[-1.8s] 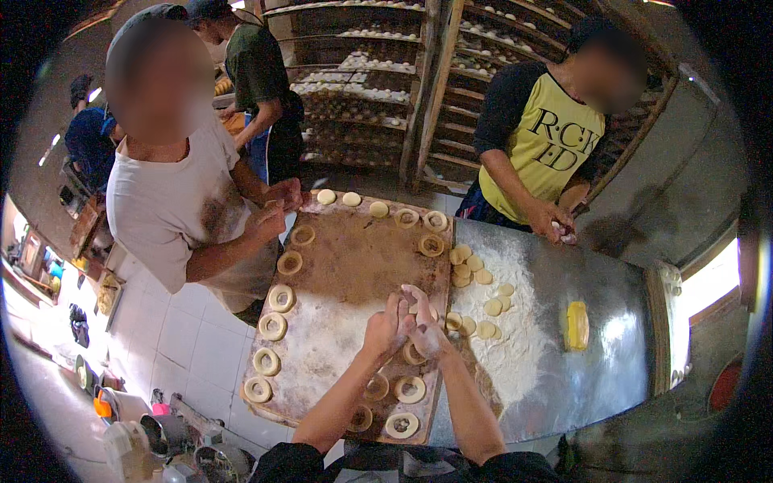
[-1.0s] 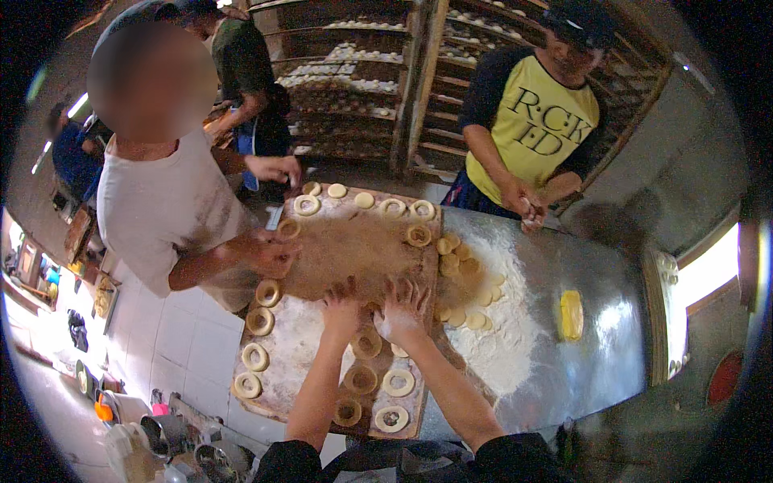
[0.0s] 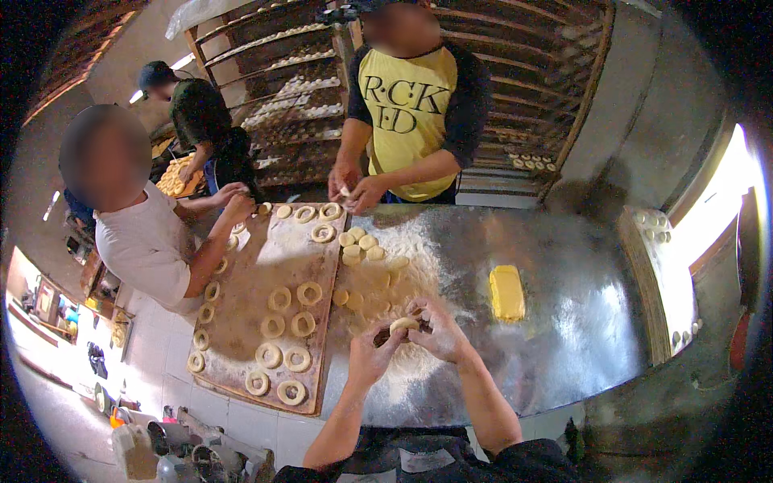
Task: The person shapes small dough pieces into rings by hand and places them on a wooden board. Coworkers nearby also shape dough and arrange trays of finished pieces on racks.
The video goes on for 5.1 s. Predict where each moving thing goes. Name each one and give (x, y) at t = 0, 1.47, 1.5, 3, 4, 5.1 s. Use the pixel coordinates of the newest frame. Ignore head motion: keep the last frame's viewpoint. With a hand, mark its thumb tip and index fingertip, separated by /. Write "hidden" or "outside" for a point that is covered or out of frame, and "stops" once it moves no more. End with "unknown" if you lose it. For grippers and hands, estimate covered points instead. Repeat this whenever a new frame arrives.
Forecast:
dough ring: (405, 325) (284, 380) (282, 373) (231, 375) stops
dough ring: hidden hidden hidden (348, 295) (368, 345) (266, 368)
left hand: (404, 333)/(399, 326) (267, 367)/(269, 369) (263, 366)/(264, 368) (251, 356)/(239, 343) (369, 352)/(358, 333) (253, 360)/(259, 359)
right hand: (408, 335)/(411, 308) (274, 374)/(273, 351) (271, 367)/(271, 348) (342, 306)/(344, 297) (372, 328)/(372, 298) (255, 351)/(254, 341)

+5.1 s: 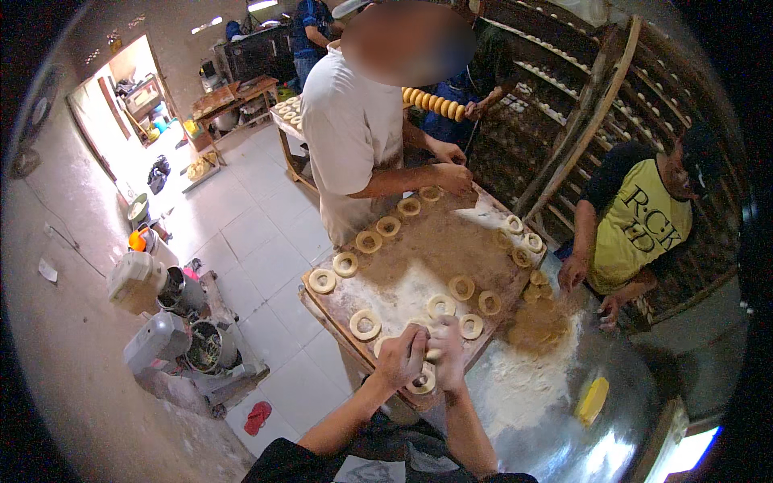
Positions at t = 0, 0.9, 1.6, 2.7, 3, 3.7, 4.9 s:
dough ring: (432, 353) (373, 280) (396, 307) stops
dough ring: hidden hidden hidden (549, 390) (537, 393) (451, 350) (411, 266)
left hand: (421, 335)/(421, 334) (384, 278)/(377, 260) (399, 306)/(397, 285) (541, 384)/(552, 368) (536, 389)/(536, 370) (447, 336)/(445, 333) (410, 283)/(410, 254)
right hand: (443, 334)/(434, 317) (410, 291)/(444, 270) (494, 340)/(507, 331) (541, 395)/(553, 368) (546, 385)/(541, 365) (462, 334)/(458, 314) (420, 289)/(445, 261)

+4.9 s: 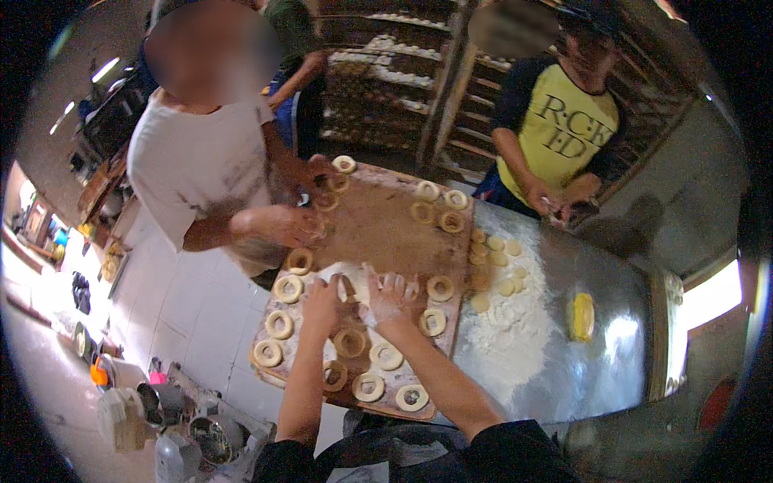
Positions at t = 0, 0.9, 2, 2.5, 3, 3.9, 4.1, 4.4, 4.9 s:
dough ring: (343, 289) (358, 311) stops
dough ring: hidden (533, 333) (521, 355) (434, 322) (403, 290) (361, 272) (372, 280) stops
dough ring: hidden hidden hidden hidden hidden hidden hidden (517, 285) (538, 325)
left hand: (350, 305)/(336, 276) (515, 339)/(505, 331) (482, 334)/(482, 327) (413, 303)/(412, 295) (388, 279)/(384, 276) (362, 277)/(355, 251) (364, 274)/(350, 247) (400, 297)/(394, 274) (524, 335)/(514, 329)
right hand: (364, 307)/(374, 267) (514, 338)/(521, 316) (509, 332)/(489, 307) (430, 300)/(425, 277) (410, 276)/(396, 259) (389, 283)/(405, 248) (480, 296)/(490, 282) (512, 286)/(517, 276) (528, 330)/(529, 315)

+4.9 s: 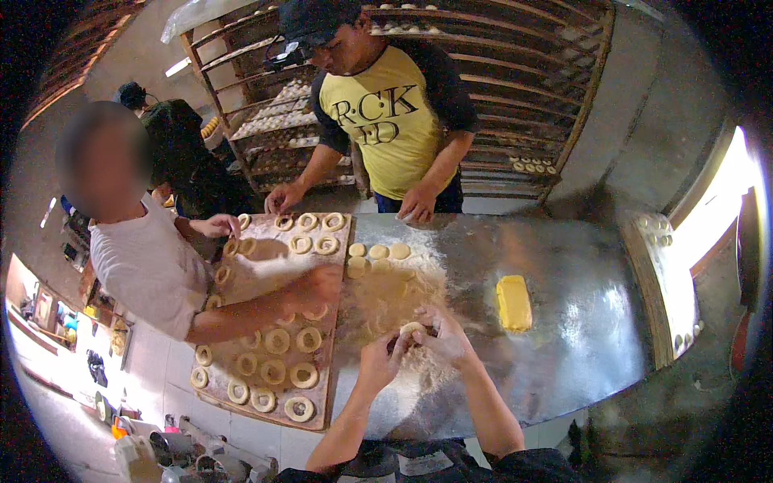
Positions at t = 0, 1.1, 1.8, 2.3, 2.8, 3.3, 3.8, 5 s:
dough ring: (411, 328) (331, 340) (315, 305) (330, 284) (326, 277) stops
dough ring: hidden hidden hidden hidden hidden (396, 289) (419, 321) (217, 384)
left hand: (406, 341)/(400, 335) (332, 333)/(332, 320) (317, 292)/(318, 282) (329, 271)/(334, 264) (324, 268)/(316, 259) (368, 304)/(362, 287) (415, 333)/(412, 319) (228, 371)/(226, 367)
right hand: (415, 335)/(417, 318) (363, 319)/(350, 312) (327, 289)/(330, 273) (333, 268)/(342, 255) (345, 273)/(372, 252) (401, 295)/(410, 284) (418, 320)/(428, 292) (226, 367)/(229, 352)

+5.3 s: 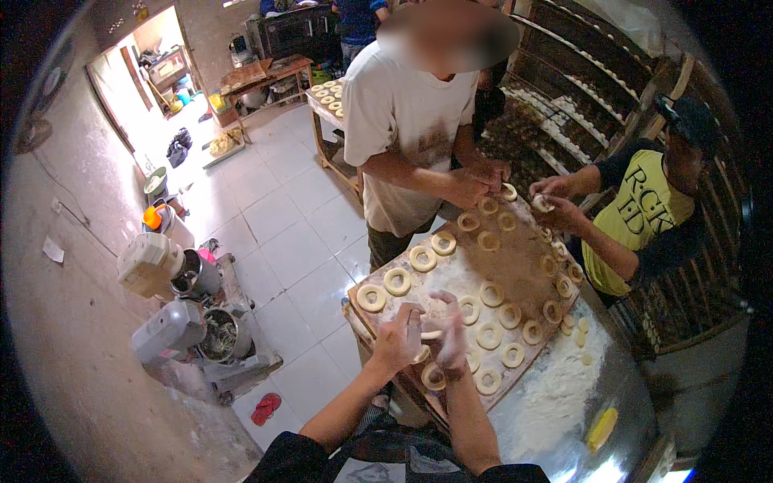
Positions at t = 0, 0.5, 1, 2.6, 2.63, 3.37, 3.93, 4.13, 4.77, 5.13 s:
dough ring: (431, 334) (415, 317) (390, 318) stops
dough ring: hidden hidden hidden (583, 402) (585, 406) (546, 399) (466, 346) (459, 333) (442, 311) (423, 303)
left hand: (416, 314)/(418, 313) (407, 300)/(401, 293) (388, 321)/(371, 293) (575, 406)/(570, 397) (578, 410)/(571, 401) (539, 396)/(540, 385) (461, 331)/(461, 325) (451, 317)/(449, 311) (444, 327)/(442, 297) (399, 302)/(392, 280)
right hand: (437, 312)/(431, 294) (422, 286)/(425, 272) (395, 319)/(412, 287) (578, 403)/(588, 388) (578, 409)/(588, 393) (558, 393)/(548, 371) (470, 326)/(468, 315) (461, 321)/(459, 308) (447, 311)/(451, 300) (434, 323)/(457, 299)

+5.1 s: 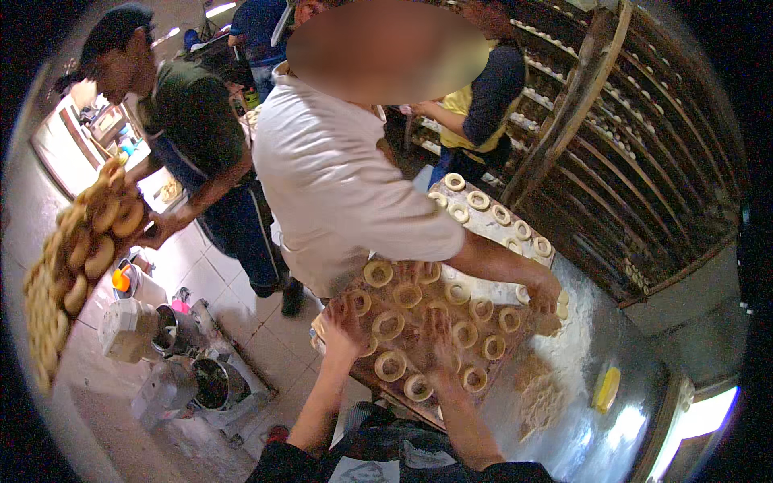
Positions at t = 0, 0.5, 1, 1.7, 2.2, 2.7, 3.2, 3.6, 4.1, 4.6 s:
dough ring: hidden hidden (569, 324) (570, 358) (553, 371) (559, 388) (528, 344) (503, 319) (496, 280) (496, 280)
left hand: (366, 322)/(354, 301) (364, 314)/(358, 290) (368, 317)/(351, 288) (572, 365)/(566, 356) (552, 372)/(557, 356) (560, 378)/(555, 365) (523, 330)/(521, 321) (509, 312)/(507, 305) (502, 254)/(494, 239) (479, 273)/(480, 248)
right hand: (405, 335)/(422, 306) (407, 331)/(425, 307) (561, 324)/(567, 318) (565, 365)/(575, 347) (578, 370)/(568, 354) (583, 368)/(557, 350) (539, 330)/(528, 317) (518, 314)/(511, 303) (521, 276)/(536, 271) (490, 280)/(512, 259)

